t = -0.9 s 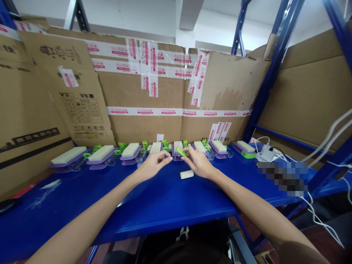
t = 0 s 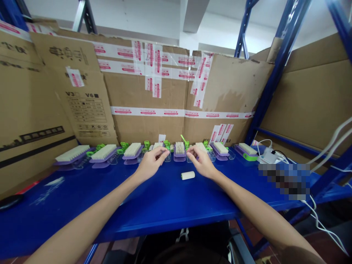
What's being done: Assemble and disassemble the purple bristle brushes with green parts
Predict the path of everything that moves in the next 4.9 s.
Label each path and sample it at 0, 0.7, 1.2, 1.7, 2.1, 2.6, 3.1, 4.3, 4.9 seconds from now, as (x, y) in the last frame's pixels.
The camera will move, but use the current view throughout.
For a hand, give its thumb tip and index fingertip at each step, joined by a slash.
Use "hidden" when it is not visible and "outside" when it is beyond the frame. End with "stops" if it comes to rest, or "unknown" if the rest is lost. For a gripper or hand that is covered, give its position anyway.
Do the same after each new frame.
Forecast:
flat green slotted plastic piece: (184, 141) (192, 150) (209, 138) (233, 126) (231, 121) (227, 133) (224, 139) (223, 142) (223, 143)
left hand: (169, 152)/(168, 155) (180, 168)/(177, 166) (179, 169)/(177, 170) (178, 171)/(176, 172) (178, 172)/(176, 175) stops
right hand: (187, 153)/(186, 153) (180, 159)/(179, 160) (197, 142)/(195, 145) (226, 131)/(226, 128) (231, 132)/(233, 131) (229, 139)/(230, 141) (227, 143)/(228, 145) (227, 145)/(227, 146) (227, 148)/(226, 148)

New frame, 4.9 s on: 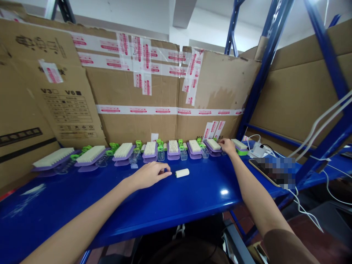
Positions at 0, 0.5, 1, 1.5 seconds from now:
right hand: (220, 144)/(219, 144) (221, 142)/(219, 143) (204, 139)/(203, 139) (172, 173)/(176, 167)

